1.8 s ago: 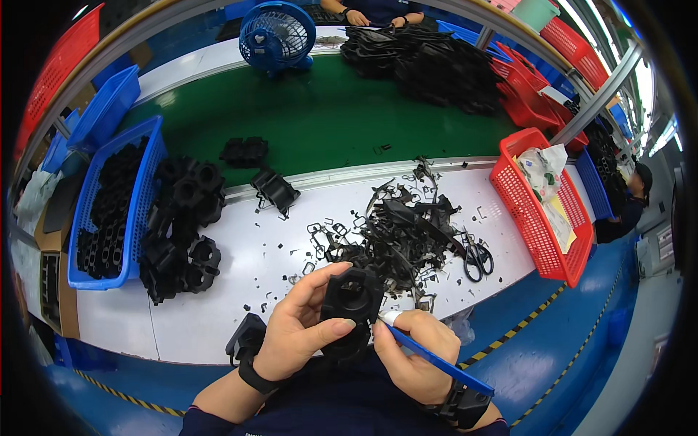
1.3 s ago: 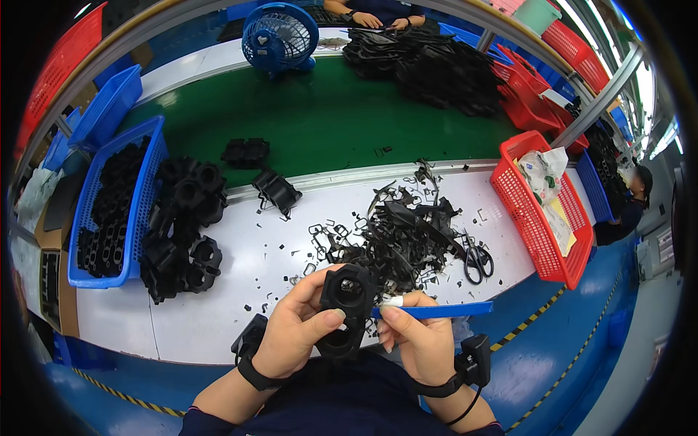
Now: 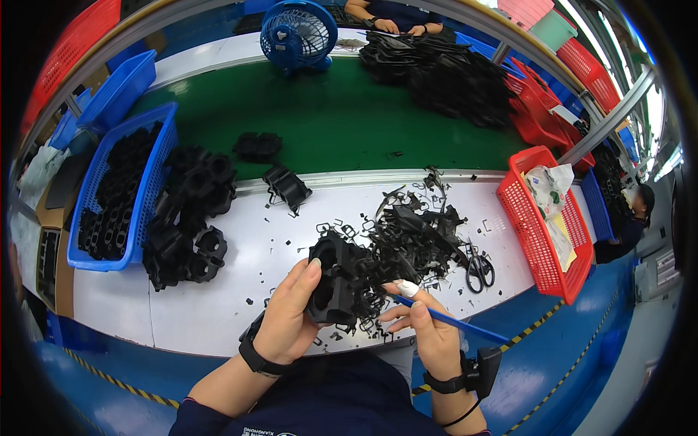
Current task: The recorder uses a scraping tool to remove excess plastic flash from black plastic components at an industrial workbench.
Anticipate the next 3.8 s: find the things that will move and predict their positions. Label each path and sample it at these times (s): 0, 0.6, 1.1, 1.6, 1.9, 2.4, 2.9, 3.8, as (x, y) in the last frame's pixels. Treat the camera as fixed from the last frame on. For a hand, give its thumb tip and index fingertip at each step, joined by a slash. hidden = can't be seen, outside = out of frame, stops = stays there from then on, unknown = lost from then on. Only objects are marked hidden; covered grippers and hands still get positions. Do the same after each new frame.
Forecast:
black plastic two-hole housing: (338, 281) (337, 280) (338, 283) (340, 287) (342, 290) (341, 292) (343, 291) (348, 304)
blue-handled scraping knife: (449, 320) (433, 348) (431, 330) (435, 317) (438, 330) (422, 302) (406, 306) (478, 316)
left hand: (312, 263)/(338, 255) (333, 276)/(323, 251) (337, 281)/(325, 251) (334, 280)/(331, 257) (340, 287)/(330, 254) (338, 288)/(332, 258) (338, 278)/(344, 266) (340, 292)/(354, 274)
right hand: (412, 305)/(399, 286) (373, 333)/(380, 322) (369, 327)/(373, 319) (385, 324)/(384, 321) (375, 329)/(376, 323) (379, 318)/(376, 319) (380, 319)/(375, 321) (442, 290)/(430, 270)

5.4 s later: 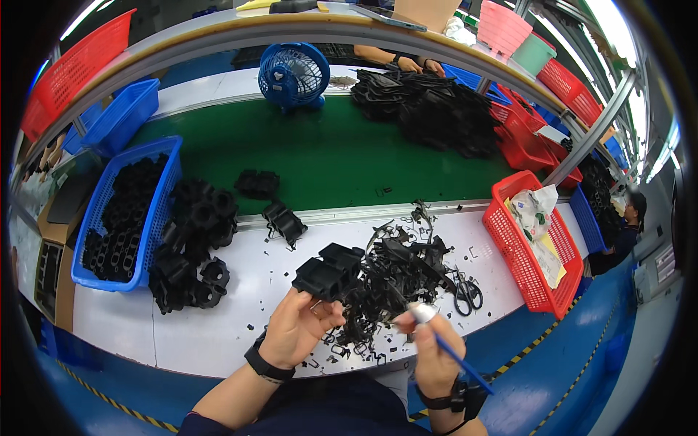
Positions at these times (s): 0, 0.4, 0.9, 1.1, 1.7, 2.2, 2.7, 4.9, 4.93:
black plastic two-hole housing: (329, 274) (347, 302) (338, 305) (337, 306) (332, 309) (334, 307) (348, 318) (354, 328) (354, 327)
blue-handled scraping knife: (456, 358) (418, 342) (431, 368) (427, 374) (393, 385) (448, 323) (409, 352) (444, 351) (444, 350)
left hand: (310, 293)/(330, 285) (324, 300)/(343, 291) (316, 302)/(346, 296) (317, 309)/(339, 290) (332, 319)/(329, 289) (319, 306)/(340, 294) (342, 318)/(345, 291) (355, 362)/(354, 298) (355, 361)/(354, 297)
right hand: (413, 331)/(406, 310) (382, 306)/(382, 289) (392, 344)/(395, 331) (381, 351)/(390, 342) (377, 334)/(381, 317) (421, 303)/(422, 298) (371, 330)/(376, 319) (393, 336)/(395, 321) (392, 334)/(394, 319)

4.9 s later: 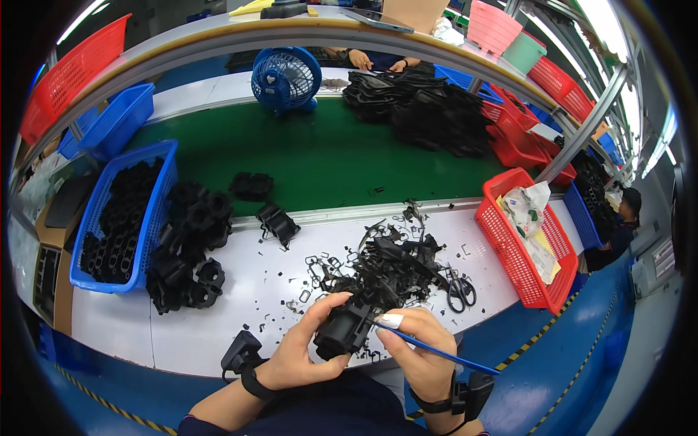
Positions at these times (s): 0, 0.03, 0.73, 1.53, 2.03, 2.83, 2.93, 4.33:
black plastic two-hole housing: (345, 328) (345, 327) (353, 319) (311, 308) (323, 319) (334, 284) (339, 283) (343, 294)
blue-handled scraping knife: (434, 350) (434, 349) (410, 338) (386, 327) (385, 342) hidden hidden hidden
left hand: (346, 362)/(344, 298) (346, 361)/(345, 297) (359, 352)/(353, 301) (323, 340)/(305, 287) (332, 344)/(313, 293) (344, 306)/(305, 266) (345, 304)/(310, 270) (341, 330)/(321, 284)
right hand: (383, 335)/(384, 320) (382, 334)/(383, 319) (385, 321)/(386, 310) (339, 314)/(338, 300) (360, 318)/(362, 307) (402, 309)/(399, 298) (406, 309)/(402, 298) (391, 302)/(390, 287)

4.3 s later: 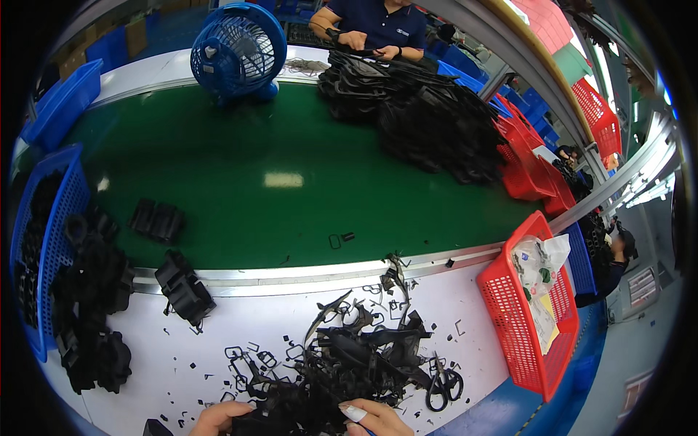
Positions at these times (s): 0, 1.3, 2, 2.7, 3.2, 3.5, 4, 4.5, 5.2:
black plastic two-hole housing: (278, 423) outside outside outside outside stops
left hand: outside/(246, 405) outside outside outside outside outside outside outside outside
right hand: (350, 427)/(349, 410) outside outside outside outside outside outside outside outside

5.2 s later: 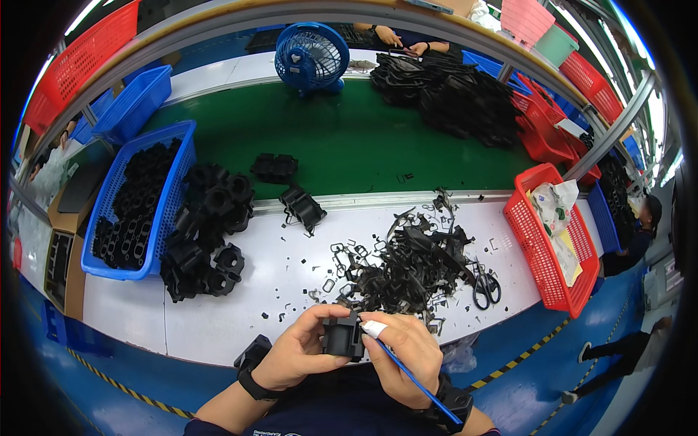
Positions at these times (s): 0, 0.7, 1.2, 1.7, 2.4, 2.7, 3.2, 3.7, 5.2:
black plastic two-hole housing: (344, 336) (345, 332) (347, 323) (314, 319) (321, 325) (328, 319) (365, 331) (358, 307) (343, 314)
blue-handled scraping knife: (416, 380) (459, 322) (444, 334) (443, 347) (439, 355) (443, 354) (438, 325) (431, 318) (424, 354)
left hand: (346, 363)/(348, 314) (334, 321)/(340, 305) (325, 303)/(345, 295) (302, 296)/(352, 289) (278, 315)/(301, 270) (295, 312)/(316, 274) (355, 341)/(359, 296) (350, 330)/(340, 275) (336, 315)/(333, 279)
right hand: (369, 338)/(372, 326) (413, 304)/(415, 291) (403, 317)/(406, 303) (393, 332)/(396, 319) (396, 344)/(391, 327) (399, 345)/(395, 328) (414, 311)/(393, 299) (404, 305)/(388, 296) (411, 298)/(415, 286)

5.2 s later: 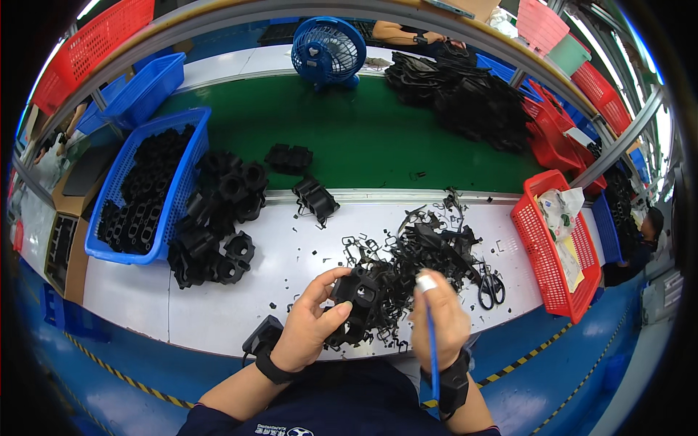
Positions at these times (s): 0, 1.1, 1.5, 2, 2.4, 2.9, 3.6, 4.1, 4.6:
black plastic two-hole housing: (354, 306) (349, 316) (341, 310) (340, 311) (365, 309) (328, 321) (340, 330) (353, 321) (327, 301)
blue-handled scraping knife: (433, 349) (386, 380) (463, 304) (463, 328) (447, 318) (431, 370) (405, 387) (386, 348) (381, 366)
left hand: (348, 306)/(346, 270) (355, 324)/(353, 280) (324, 297)/(343, 277) (320, 295)/(368, 298) (318, 280)/(370, 289) (312, 277)/(351, 295) (327, 289)/(349, 296) (347, 282)/(351, 295) (297, 264)/(330, 278)
right hand: (422, 293)/(427, 281) (379, 329)/(375, 315) (433, 284)/(436, 276) (415, 315)/(415, 300) (402, 306)/(399, 290) (381, 347)/(384, 330) (374, 356)/(377, 346) (380, 339)/(375, 327) (372, 309)/(367, 294)

